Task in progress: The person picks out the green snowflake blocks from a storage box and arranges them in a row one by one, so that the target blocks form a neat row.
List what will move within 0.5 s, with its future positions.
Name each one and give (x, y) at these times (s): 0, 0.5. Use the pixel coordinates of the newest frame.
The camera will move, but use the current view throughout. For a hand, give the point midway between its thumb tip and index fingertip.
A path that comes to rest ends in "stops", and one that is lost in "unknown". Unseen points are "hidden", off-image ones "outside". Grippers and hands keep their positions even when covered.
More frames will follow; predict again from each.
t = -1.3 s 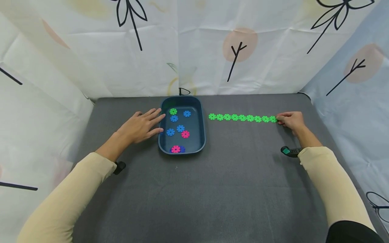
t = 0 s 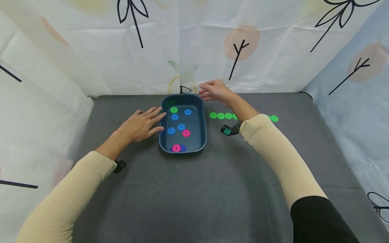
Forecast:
right hand: (200, 85) (182, 97)

